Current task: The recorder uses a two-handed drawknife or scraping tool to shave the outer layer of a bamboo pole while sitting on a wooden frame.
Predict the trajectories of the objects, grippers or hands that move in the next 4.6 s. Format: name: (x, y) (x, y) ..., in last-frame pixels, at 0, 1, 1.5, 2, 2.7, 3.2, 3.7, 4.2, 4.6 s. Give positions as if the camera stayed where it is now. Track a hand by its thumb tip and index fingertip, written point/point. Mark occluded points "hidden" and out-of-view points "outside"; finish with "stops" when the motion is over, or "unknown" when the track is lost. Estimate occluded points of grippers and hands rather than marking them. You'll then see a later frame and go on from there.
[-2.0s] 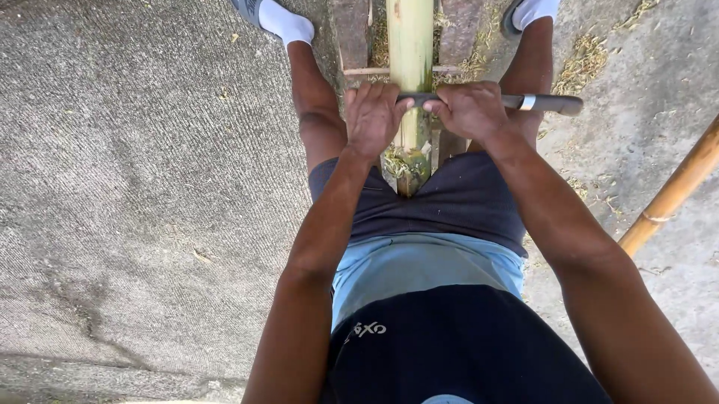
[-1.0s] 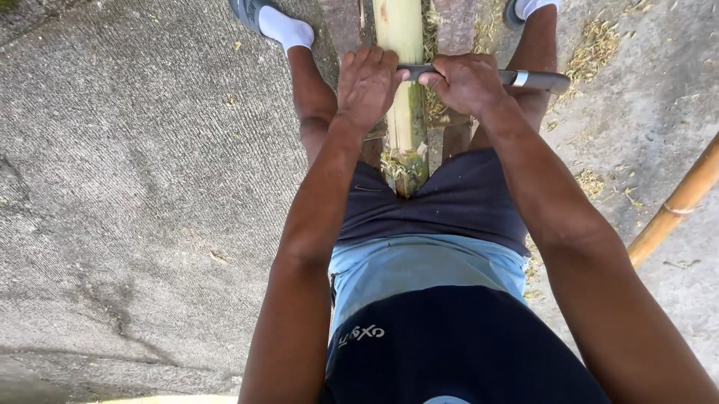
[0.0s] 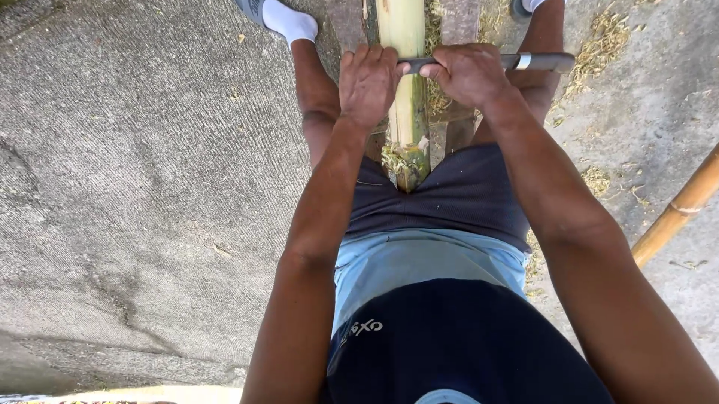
long knife with dark handle: (463, 64) (469, 139) (470, 79) (476, 147) (515, 43) (515, 70) (510, 63) (508, 96) (505, 91)
left hand: (407, 69)/(390, 68) (413, 150)/(399, 147) (410, 81)/(393, 78) (419, 148)/(404, 148) (434, 51)/(419, 39) (441, 78)/(428, 71) (440, 67)/(429, 61) (436, 100)/(427, 95) (437, 104)/(427, 98)
right hand: (421, 72)/(443, 70) (428, 148)/(448, 144) (424, 84)/(449, 78) (435, 151)/(457, 149) (451, 53)/(480, 45) (455, 82)/(485, 77) (451, 74)/(477, 64) (445, 102)/(468, 94) (443, 109)/(468, 101)

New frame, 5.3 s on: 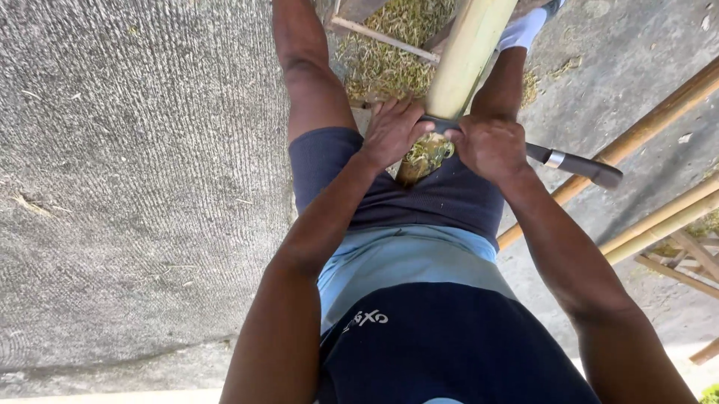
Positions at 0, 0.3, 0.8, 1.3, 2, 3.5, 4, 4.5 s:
long knife with dark handle: (494, 141) (498, 123) (499, 125) (497, 144) (493, 147) (473, 92) (467, 72) (469, 73)
left hand: (435, 122)/(420, 114) (442, 105)/(426, 94) (439, 113)/(424, 104) (440, 119)/(426, 107) (435, 124)/(424, 109) (440, 74)/(424, 57) (436, 51)/(423, 34) (438, 49)/(428, 32)
right hand: (449, 126)/(468, 130) (453, 111)/(475, 117) (453, 119)/(472, 122) (450, 128)/(471, 134) (449, 132)/(467, 135) (454, 90)/(463, 103) (443, 65)/(453, 83) (445, 64)/(456, 77)

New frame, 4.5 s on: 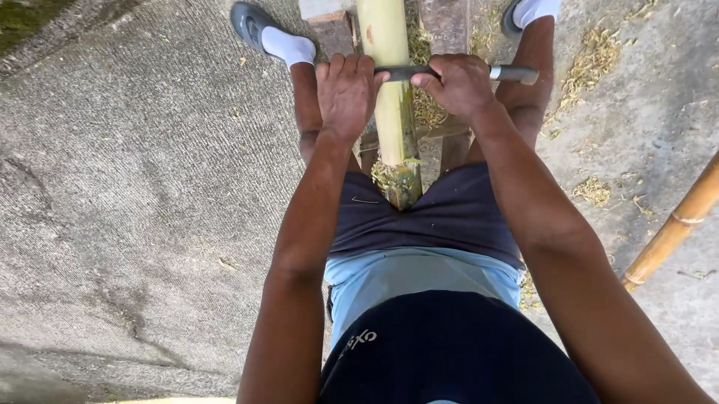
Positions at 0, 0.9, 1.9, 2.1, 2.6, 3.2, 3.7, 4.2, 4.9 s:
long knife with dark handle: (440, 73) (441, 130) (448, 128) (446, 85) (448, 129) (447, 144) (444, 127) stops
left hand: (389, 77)/(369, 71) (392, 141)/(375, 140) (390, 140)/(375, 134) (384, 93)/(367, 90) (391, 136)/(376, 135) (391, 149)/(378, 146) (393, 136)/(378, 135) (395, 143)/(380, 141) (400, 141)/(385, 137)
right hand: (412, 79)/(439, 79) (415, 142)/(440, 137) (418, 138)/(445, 135) (409, 95)/(439, 96) (416, 136)/(439, 134) (417, 147)/(441, 144) (421, 135)/(444, 131) (429, 134)/(445, 133) (431, 138)/(451, 133)

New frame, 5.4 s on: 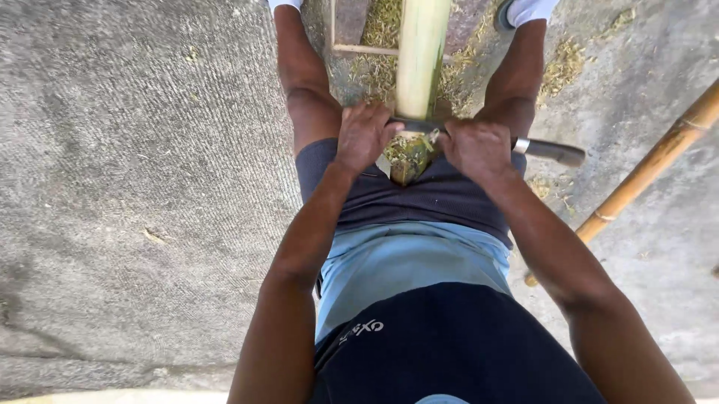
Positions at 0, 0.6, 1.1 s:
long knife with dark handle: (465, 134) (468, 120) (480, 135)
left hand: (402, 127)/(389, 116) (415, 112)/(404, 104) (418, 126)/(412, 117)
right hand: (440, 132)/(454, 131) (442, 124)/(467, 125) (450, 134)/(476, 132)

